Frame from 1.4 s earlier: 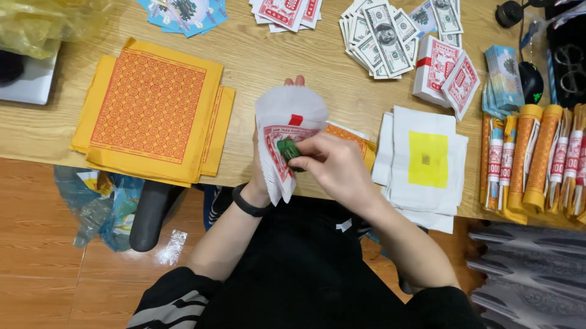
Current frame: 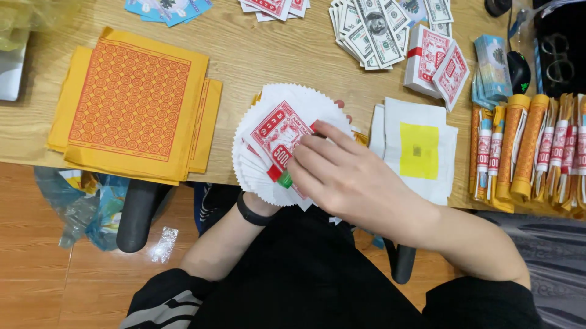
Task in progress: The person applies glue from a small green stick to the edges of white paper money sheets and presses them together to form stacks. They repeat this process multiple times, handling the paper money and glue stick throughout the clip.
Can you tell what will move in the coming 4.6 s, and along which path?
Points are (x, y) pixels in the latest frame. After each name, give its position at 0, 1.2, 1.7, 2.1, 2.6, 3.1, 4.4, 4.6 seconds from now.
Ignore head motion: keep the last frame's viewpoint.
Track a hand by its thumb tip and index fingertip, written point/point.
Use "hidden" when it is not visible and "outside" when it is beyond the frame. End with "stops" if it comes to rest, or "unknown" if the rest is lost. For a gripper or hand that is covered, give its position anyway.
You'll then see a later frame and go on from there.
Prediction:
green lighter-shaped stick: (287, 178) (280, 158) (291, 157) (304, 138) (330, 121) hidden (342, 102) (339, 100)
fanned stack of red-and-white paper money: (288, 144) (278, 142) (285, 140) (310, 122) (303, 107) (319, 119) (300, 122) (298, 121)
left hand: (249, 139)/(277, 127) (254, 104)/(314, 110) (267, 115)/(307, 128) (269, 118)/(310, 108) (288, 116)/(279, 104) (303, 126)/(292, 111) (304, 145)/(306, 141) (302, 148)/(305, 139)
right hand: (295, 168)/(291, 161) (298, 158)/(296, 153) (287, 165)/(290, 150) (298, 148)/(308, 132) (322, 126)/(332, 114) (361, 122)/(357, 105) (328, 110)/(324, 93) (319, 110)/(316, 90)

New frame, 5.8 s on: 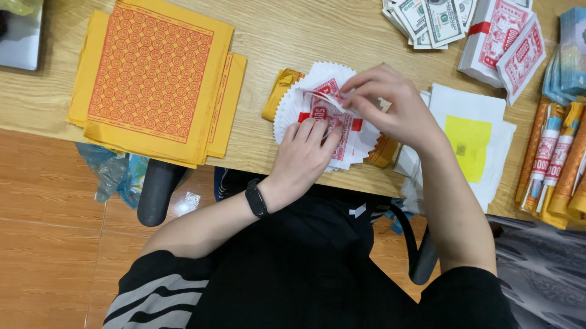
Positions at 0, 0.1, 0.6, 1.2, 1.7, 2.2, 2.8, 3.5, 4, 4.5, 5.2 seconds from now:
small bunch of red-and-white paper money: hidden hidden hidden hidden (354, 125) (364, 116) (369, 99) outside outside outside outside
left hand: (330, 135)/(337, 127) (327, 133)/(338, 120) (325, 130)/(338, 108) (325, 134)/(338, 117) (331, 124)/(320, 93) (332, 104)/(326, 127) (335, 67)/(340, 72) outside outside outside outside
right hand: (349, 100)/(344, 106) (350, 98)/(342, 106) (338, 88)/(333, 67) (339, 103)/(336, 85) (373, 97)/(383, 71) (390, 95)/(399, 53) (376, 98)/(373, 87) (383, 9)/outside (362, 5)/outside outside outside

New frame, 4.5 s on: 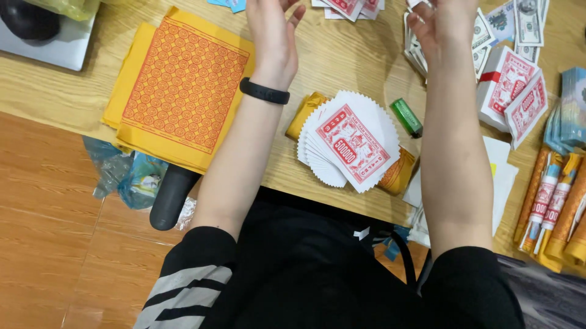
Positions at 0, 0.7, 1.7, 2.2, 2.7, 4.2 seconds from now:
left hand: outside outside (348, 164)/(348, 165) (347, 165)/(348, 165) (346, 168)/(350, 163) (359, 170)/(360, 154)
right hand: outside outside (356, 109)/(348, 81) (338, 123)/(330, 93) (342, 109)/(342, 104) (356, 119)/(352, 91)

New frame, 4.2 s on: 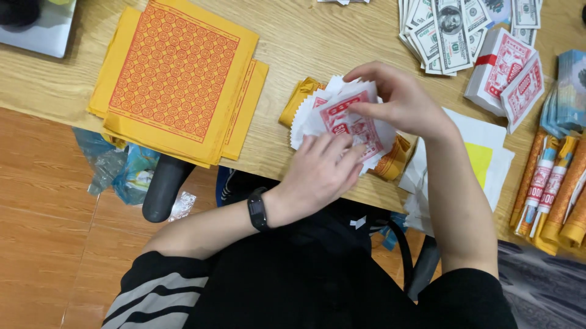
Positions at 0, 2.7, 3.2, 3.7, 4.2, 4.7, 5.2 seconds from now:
fanned stack of red-and-white paper money: (337, 130) (338, 122) (338, 122) (342, 128) (343, 127) (360, 133) (355, 148)
small bunch of red-and-white paper money: (353, 117) outside outside hidden hidden hidden hidden
right hand: (353, 108)/(348, 79) outside outside (361, 81)/(351, 73) (354, 110)/(351, 79) (379, 135)/(394, 91) (369, 126)/(366, 99)

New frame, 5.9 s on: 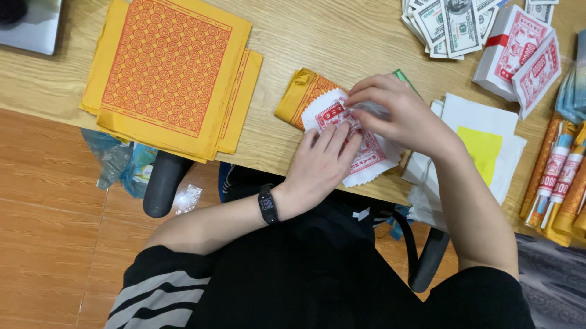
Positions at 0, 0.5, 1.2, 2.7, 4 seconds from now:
left hand: (345, 155)/(357, 135) (345, 153)/(353, 121) (344, 147)/(348, 131) (343, 143)/(345, 138) (351, 148)/(346, 130)
right hand: (355, 116)/(347, 103) (360, 115)/(345, 107) (367, 98)/(347, 73) (347, 89)/(333, 88) (352, 103)/(349, 82)

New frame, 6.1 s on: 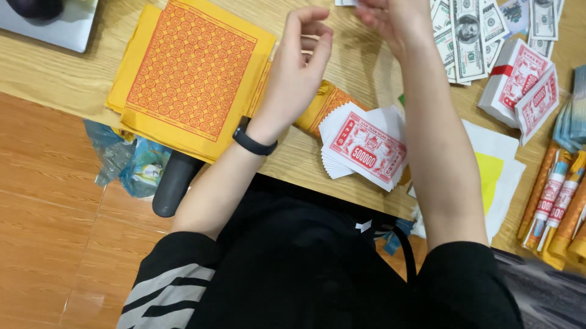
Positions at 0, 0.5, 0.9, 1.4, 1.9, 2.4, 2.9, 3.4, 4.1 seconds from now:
fanned stack of red-and-white paper money: (365, 146) (367, 142) (367, 142) (370, 146) (376, 148) (398, 145) (435, 221) (447, 191) (452, 181)
left hand: (329, 37)/(327, 20) (368, 166)/(367, 165) (367, 167)/(370, 161) (360, 172)/(377, 164) (349, 146)/(361, 147) (378, 149)/(386, 146) (414, 221)/(428, 217) (407, 166)/(417, 144) (431, 153)/(433, 139)

